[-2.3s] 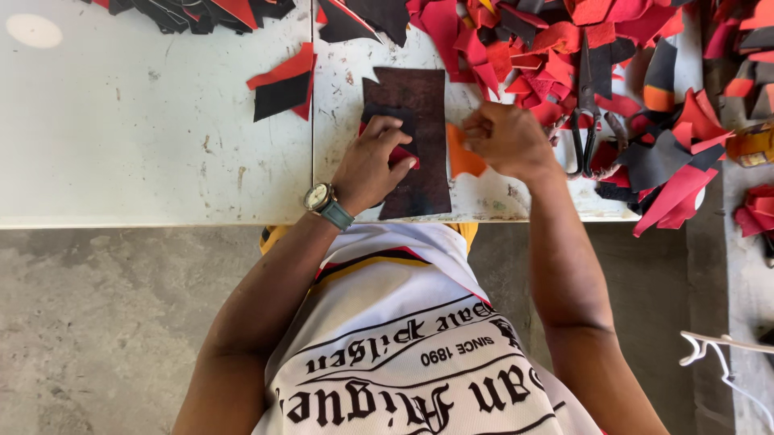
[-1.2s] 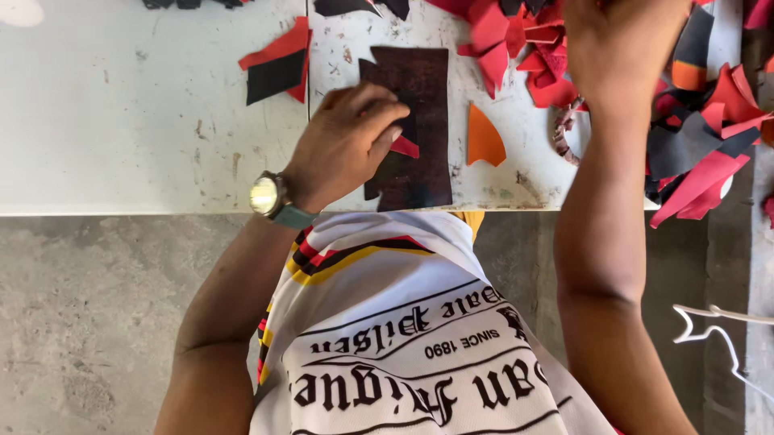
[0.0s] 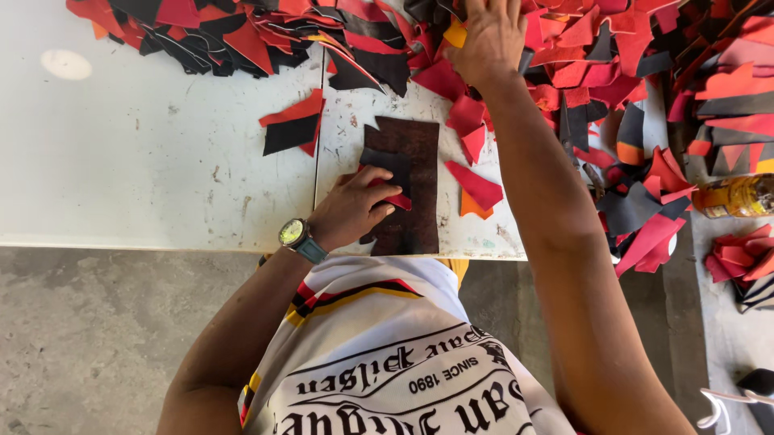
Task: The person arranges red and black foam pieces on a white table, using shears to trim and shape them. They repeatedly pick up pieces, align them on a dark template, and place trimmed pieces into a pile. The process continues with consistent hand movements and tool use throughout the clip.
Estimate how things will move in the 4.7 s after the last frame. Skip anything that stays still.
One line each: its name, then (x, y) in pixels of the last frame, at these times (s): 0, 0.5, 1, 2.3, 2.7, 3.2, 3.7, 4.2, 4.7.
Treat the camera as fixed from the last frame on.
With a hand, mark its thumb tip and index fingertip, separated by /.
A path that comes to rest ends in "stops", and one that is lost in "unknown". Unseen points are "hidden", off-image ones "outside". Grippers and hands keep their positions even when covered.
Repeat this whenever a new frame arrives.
tapered red foam piece: (476, 186) (476, 186) (476, 186) (476, 186) (476, 186) (476, 186) (476, 186) (563, 149) (454, 184)
yellow triangular foam piece: (456, 33) (573, 27) (546, 96) stops
left hand: (391, 212)/(398, 192) (388, 212)/(395, 193) (356, 178)/(350, 157) (357, 177)/(346, 169) (361, 180)/(346, 170) (361, 181)/(347, 171) (351, 169)/(344, 160) (398, 217)/(397, 210) (385, 209)/(393, 202)
right hand: (456, 33)/outside (582, 1)/(583, 1) (634, 44)/(630, 51) (401, 253)/(411, 218) (400, 253)/(411, 218) (400, 252)/(410, 210) (436, 231)/(447, 209) (563, 165)/(571, 168) (474, 198)/(481, 180)

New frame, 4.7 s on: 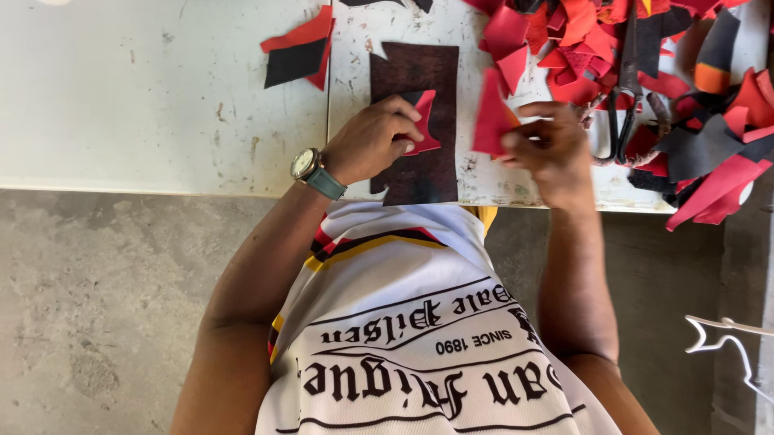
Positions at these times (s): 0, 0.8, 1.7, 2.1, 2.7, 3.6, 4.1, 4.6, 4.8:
joined black and red foam piece: (412, 122) (418, 120) (415, 121) (414, 121) (416, 107) (413, 122) (410, 123) (398, 111) (385, 113)
tapered red foam piece: (491, 117) (442, 119) (527, 104) stops
notched red foam piece: outside outside outside outside outside (448, 117) (446, 126) (428, 125) (417, 123)
left hand: (409, 149)/(418, 141) (412, 147)/(426, 131) (412, 146)/(414, 92) (414, 147)/(409, 87) (407, 101)/(386, 96) (417, 135)/(417, 94) (409, 118)/(415, 91) (384, 98)/(387, 79) (377, 96)/(381, 79)
right hand: (513, 134)/(523, 113) (459, 132)/(465, 125) unknown

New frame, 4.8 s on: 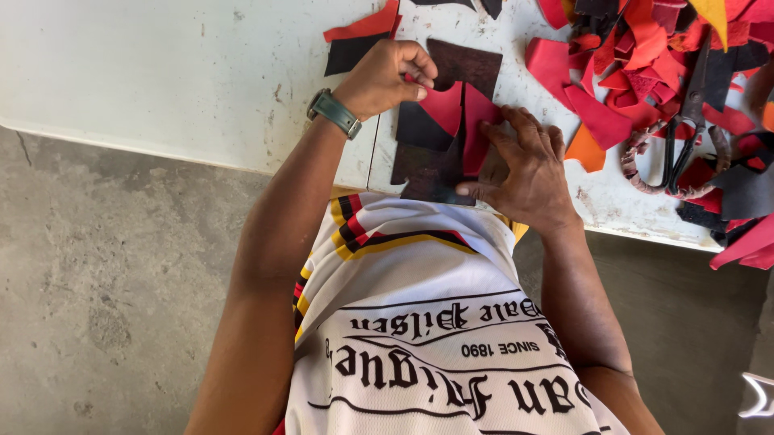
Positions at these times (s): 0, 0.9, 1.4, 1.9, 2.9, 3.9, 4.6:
joined black and red foam piece: (432, 115) (431, 147) (435, 126) (438, 130) (427, 130) (434, 129) (433, 129)
notched red foam piece: (478, 127) (494, 128) (496, 124) (493, 122) (486, 128) (469, 117) (473, 127)
left hand: (427, 96)/(433, 80) (430, 121)/(429, 104) (411, 117)/(405, 105) (442, 163)/(447, 124) (399, 121)/(407, 80) (433, 154)/(462, 118) (453, 156)/(456, 120)
right hand: (457, 193)/(486, 129) (466, 187)/(486, 154) (472, 186)/(487, 158) (471, 182)/(484, 152) (451, 187)/(463, 151) (466, 177)/(468, 160) (466, 206)/(467, 185)

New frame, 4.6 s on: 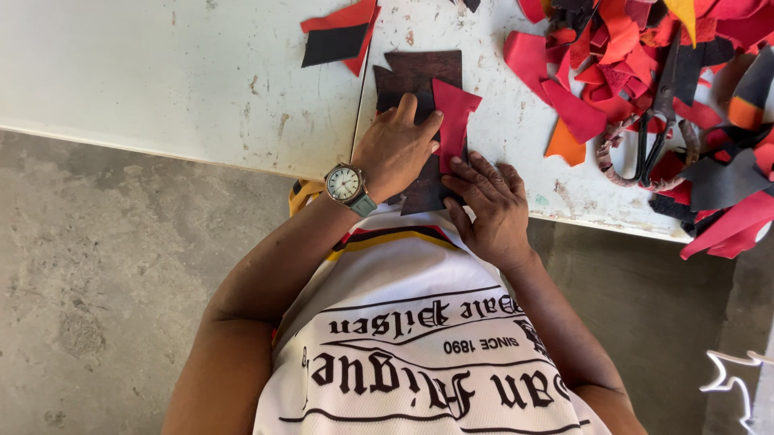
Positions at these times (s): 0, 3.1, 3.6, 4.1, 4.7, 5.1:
notched red foam piece: (452, 121) (504, 113) stops
black foam piece: hidden hidden outside outside (460, 57) (450, 66)
left hand: (434, 151)/(437, 114) (415, 170)/(404, 112) (465, 71)/(451, 7) (462, 27)/(451, 6) (446, 70)/(460, 60) (436, 64)/(447, 63)
right hand: (447, 201)/(448, 180) outside outside outside (476, 54)/(482, 37) (475, 80)/(481, 64)

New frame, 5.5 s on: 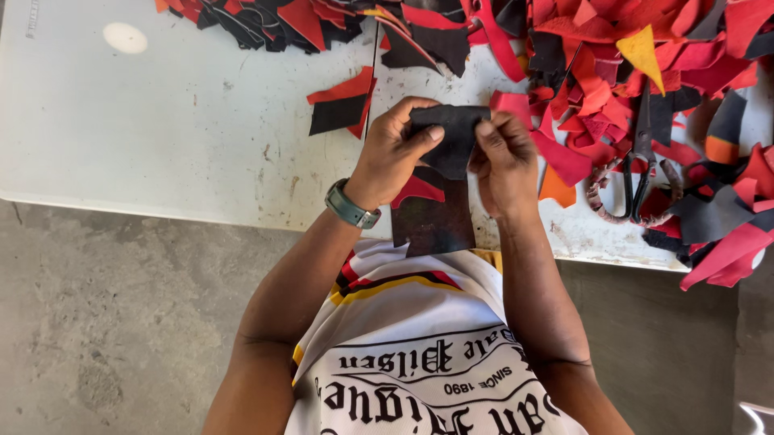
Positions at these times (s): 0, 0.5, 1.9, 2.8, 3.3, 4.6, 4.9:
dark brown template: (433, 185) (433, 185) (433, 185) (433, 185) (433, 185) (430, 201) (435, 204)
joined black and red foam piece: (418, 181) (418, 181) (418, 181) (413, 174) (414, 174) (422, 214) (426, 215)
black foam piece: (450, 137) (469, 170) (466, 159) (464, 176) (463, 178) (440, 178) (444, 176)
left hand: (443, 131)/(443, 112) (450, 151)/(464, 146) (446, 157)/(456, 158) (420, 208)/(432, 193) (415, 207)/(437, 184) (420, 220)/(405, 197) (414, 218)/(408, 198)
right hand: (487, 121)/(487, 108) (477, 161)/(490, 153) (462, 189)/(490, 136) (477, 185)/(437, 155) (478, 187)/(434, 155) (460, 187)/(418, 120) (465, 184)/(416, 99)

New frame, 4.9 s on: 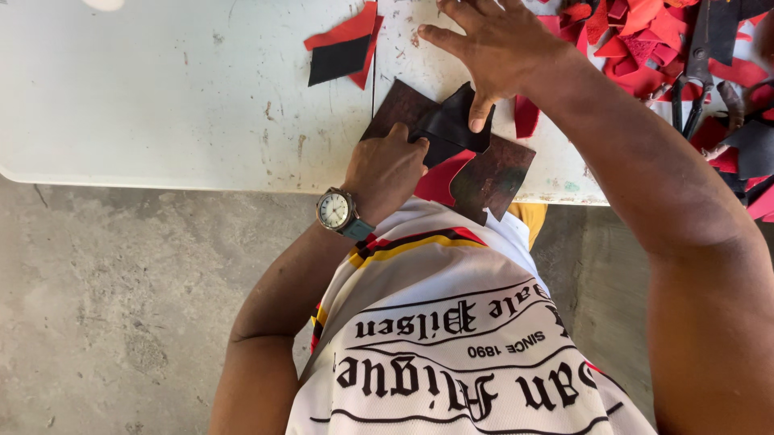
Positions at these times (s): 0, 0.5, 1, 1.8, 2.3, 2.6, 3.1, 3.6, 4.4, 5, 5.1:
dark brown template: (450, 151) (456, 151) (461, 157) (460, 158) (460, 158) (460, 158) (460, 158) (460, 158) (460, 158) (456, 169) (459, 165)
joined black and red foam piece: (440, 166) (438, 165) (451, 173) (458, 174) (456, 174) (459, 175) (460, 175) (459, 177) (458, 175) (443, 180) (443, 176)
left hand: (427, 169)/(420, 147) (426, 176)/(409, 132) (439, 186)/(410, 130) (446, 189)/(415, 125) (447, 191)/(424, 123) (448, 186)/(444, 151) (448, 177)/(444, 143) (447, 178)/(444, 150) (447, 178)/(444, 148) (434, 177)/(443, 140) (430, 176)/(444, 135)

